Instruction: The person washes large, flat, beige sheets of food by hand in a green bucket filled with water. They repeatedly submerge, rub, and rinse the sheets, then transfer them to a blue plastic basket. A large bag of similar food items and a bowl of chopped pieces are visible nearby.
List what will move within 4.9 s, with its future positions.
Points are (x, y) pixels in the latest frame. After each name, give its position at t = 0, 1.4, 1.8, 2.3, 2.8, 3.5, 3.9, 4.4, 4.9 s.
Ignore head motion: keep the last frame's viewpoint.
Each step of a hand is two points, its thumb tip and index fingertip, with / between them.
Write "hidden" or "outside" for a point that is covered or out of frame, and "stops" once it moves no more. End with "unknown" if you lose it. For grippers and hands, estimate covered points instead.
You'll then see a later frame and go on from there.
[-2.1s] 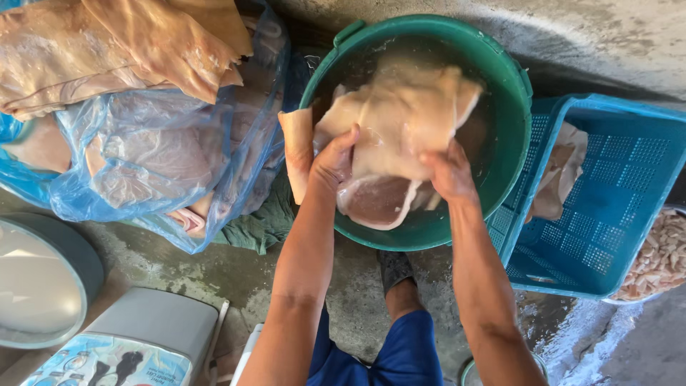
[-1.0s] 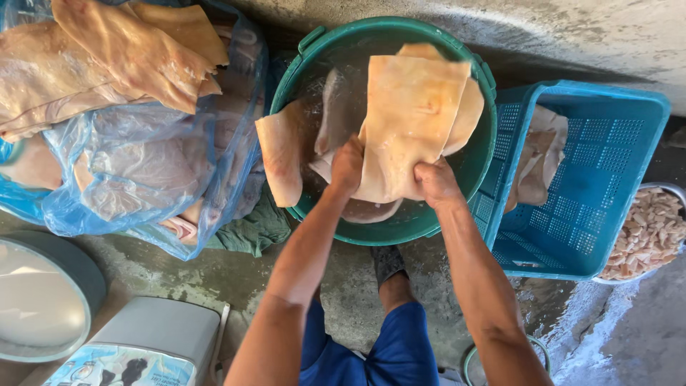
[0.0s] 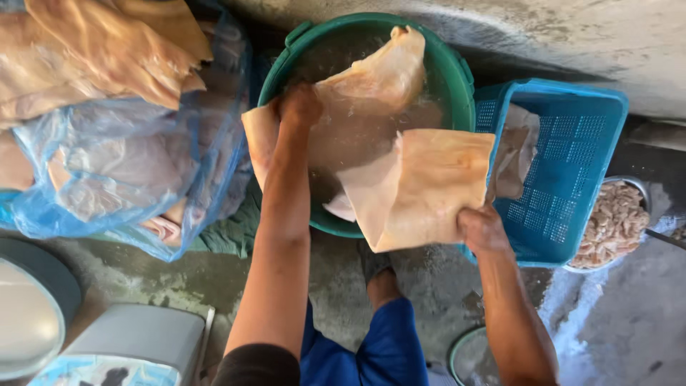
rectangular beige pork skin sheet with red stamp: (427, 188) (387, 171) (396, 131) stops
squarish tan pork skin sheet: (370, 86) (370, 96) (346, 115) (343, 128) (342, 136) (351, 136) (349, 128) (353, 133) (357, 145)
left hand: (325, 95)/(315, 83) (347, 143)/(339, 141) (335, 171)/(330, 166) (330, 167)/(323, 153) (335, 140)/(331, 128) (323, 128)/(320, 126) (336, 134)/(325, 132) (343, 144)/(337, 134) (318, 137)/(317, 123)
right hand: (454, 227)/(444, 199) (389, 120)/(414, 93) (339, 131)/(371, 108) (359, 118)/(364, 119) (372, 143)/(343, 122) (380, 150)/(367, 139) (382, 138)/(394, 120) (391, 124)/(389, 125) (403, 150)/(392, 139)

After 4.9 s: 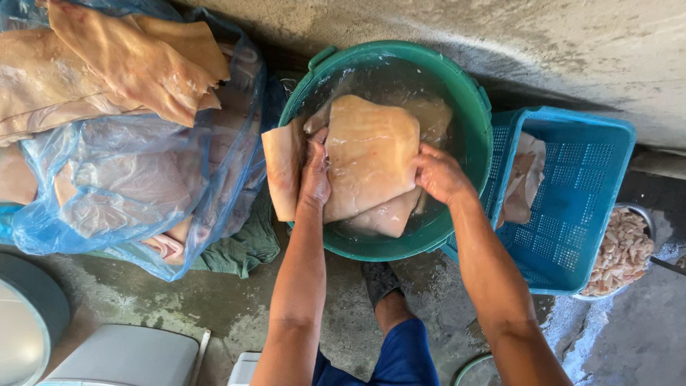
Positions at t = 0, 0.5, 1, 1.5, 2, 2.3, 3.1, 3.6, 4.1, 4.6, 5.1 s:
rectangular beige pork skin sheet with red stamp: (394, 209) (394, 209) (394, 209) (394, 209) (394, 209) (394, 209) (394, 209) (394, 209) (440, 177) (494, 184) (397, 147)
squarish tan pork skin sheet: (370, 153) (368, 145) (378, 149) (353, 166) (376, 172) (369, 165) (397, 149) (368, 122) (390, 123) (375, 89) (342, 111)
left hand: (329, 144)/(328, 130) (333, 136)/(328, 123) (361, 109)/(355, 97) (335, 124)/(323, 126) (359, 160)/(340, 145) (362, 153)/(358, 143) (376, 163)/(368, 160) (353, 165)/(356, 157) (375, 171)/(374, 156) (356, 166)/(361, 160) (371, 180)/(357, 162)
right hand: (417, 159)/(405, 147) (417, 137)/(380, 135) (410, 175)/(387, 156) (372, 148)/(365, 132) (391, 121)/(388, 107) (371, 153)/(373, 134) (431, 157)/(446, 144) (377, 158)/(373, 134) (444, 142)/(445, 132) (476, 179)/(474, 158) (370, 146)/(386, 124)

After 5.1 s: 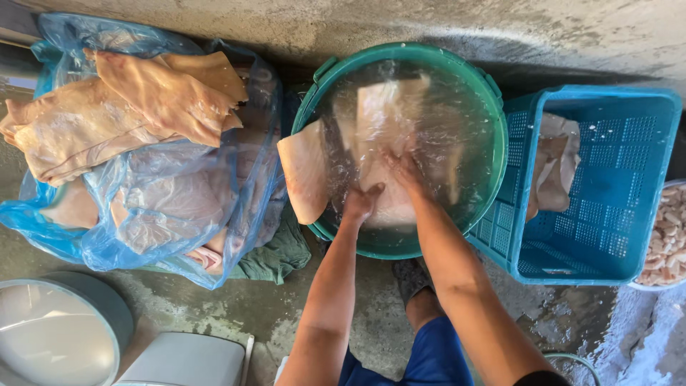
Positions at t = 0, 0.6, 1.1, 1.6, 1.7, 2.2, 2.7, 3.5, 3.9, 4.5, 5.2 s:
rectangular beige pork skin sheet with red stamp: (390, 148) (395, 157) (423, 139) (399, 161) (405, 163) (553, 200) (556, 212) outside (591, 256) (528, 218) (528, 218)
squarish tan pork skin sheet: (352, 123) (345, 138) (352, 105) (356, 127) (356, 132) (421, 143) (562, 200) outside (614, 260) (538, 225) (538, 225)
left hand: (382, 186)/(369, 171) (375, 201)/(371, 170) (368, 180)/(352, 160) (366, 180)/(354, 171) (362, 184)/(354, 182) (430, 207)/(416, 182) (498, 233)/(486, 179) (646, 297)/(631, 269) (569, 250)/(547, 244) (487, 264)/(479, 245) (529, 247)/(540, 234)
right hand: (381, 154)/(394, 132) (412, 161)/(412, 145) (419, 166)/(436, 135) (400, 174)/(408, 156) (412, 175)/(421, 163) (520, 241)/(549, 183) (550, 226)/(552, 186) outside (631, 256)/(621, 263) (541, 267)/(549, 261) (550, 247)/(553, 238)

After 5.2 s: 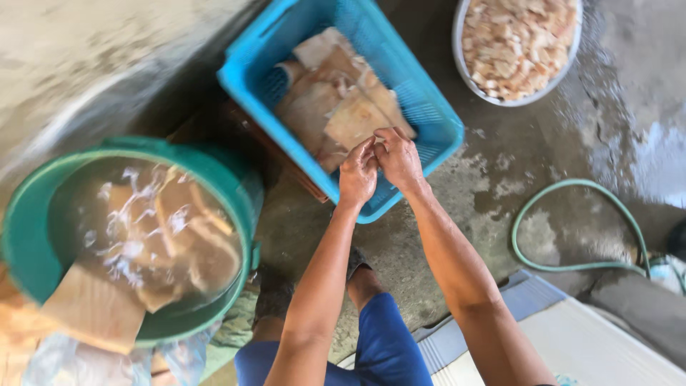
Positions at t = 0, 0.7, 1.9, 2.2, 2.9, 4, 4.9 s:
pointed orange-beige pork skin sheet: (94, 308) (94, 308) (94, 308) (94, 308) (10, 331) (148, 210) outside
irregular pale pork skin sheet: (182, 220) (180, 207) (198, 231) (211, 242) (221, 262) (208, 239) (105, 281)
left hand: (372, 158)/(371, 137) (177, 253)/(168, 242) (216, 260)/(226, 252) (223, 260)/(213, 257) (207, 262)/(197, 251) (211, 237)/(214, 227) (125, 304)/(137, 282)
right hand: (381, 146)/(378, 133) (180, 201)/(201, 179) (150, 210)/(155, 185) (154, 256)/(122, 224) (43, 338)/(30, 311) (168, 233)/(154, 197) (40, 334)/(10, 317)

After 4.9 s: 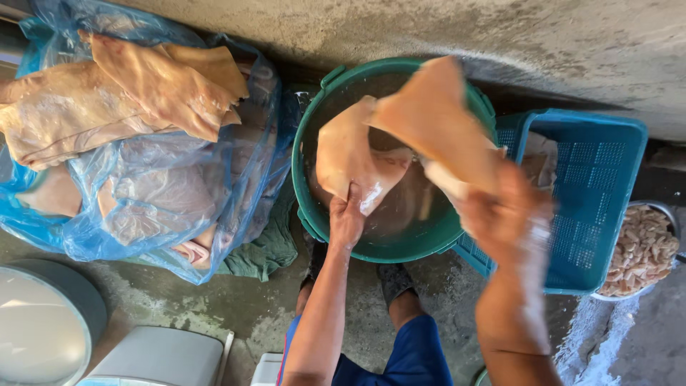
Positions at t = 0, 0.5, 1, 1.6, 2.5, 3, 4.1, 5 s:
pointed orange-beige pork skin sheet: (439, 127) (377, 153) (382, 143) (543, 166) (657, 264) outside (557, 201) (531, 166)
irregular pale pork skin sheet: (356, 155) (335, 147) (400, 193) (530, 209) (621, 297) outside (577, 170) (552, 165)
left hand: (354, 184)/(362, 176) (344, 172)/(359, 168) (373, 169)/(373, 166) (542, 236)/(545, 204) outside outside (558, 222)/(539, 203) (553, 196)/(563, 174)
right hand: (464, 182)/(475, 159) (371, 166)/(379, 137) (400, 161)/(402, 145) (575, 226)/(587, 194) outside outside (593, 227)/(607, 215) (549, 198)/(563, 179)

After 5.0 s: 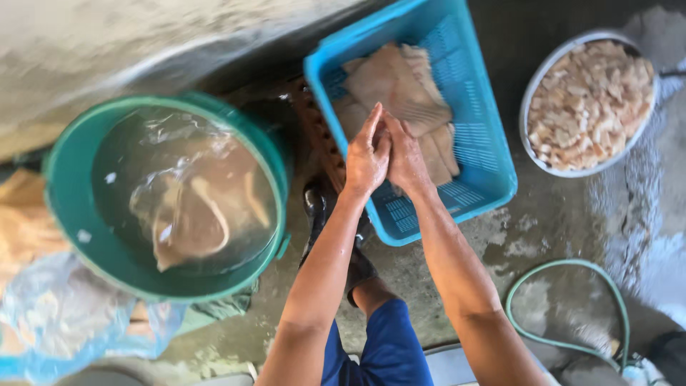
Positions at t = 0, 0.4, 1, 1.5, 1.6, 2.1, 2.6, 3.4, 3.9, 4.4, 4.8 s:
long beige pork skin sheet: (193, 220) (193, 220) (227, 184) (169, 222) (161, 231) (169, 236) (213, 243) (166, 240) (148, 213) (191, 198) (231, 183)
left hand: (385, 135)/(377, 103) (222, 189)/(215, 173) (244, 230)/(237, 210) (181, 215)/(205, 193) (188, 206)/(208, 185) (178, 212)/(192, 202) (206, 214)/(223, 217) (178, 238)/(178, 237) (183, 223)/(189, 211) (217, 203)/(219, 192) (241, 204)/(242, 199)
right hand: (380, 141)/(383, 108) (236, 192)/(235, 167) (259, 192)/(265, 176) (168, 235)/(157, 222) (162, 256)/(149, 245) (173, 252)/(188, 216) (221, 231)/(225, 224) (214, 215)/(201, 198) (159, 175)/(157, 173) (188, 193)/(187, 156) (237, 176)/(236, 167)

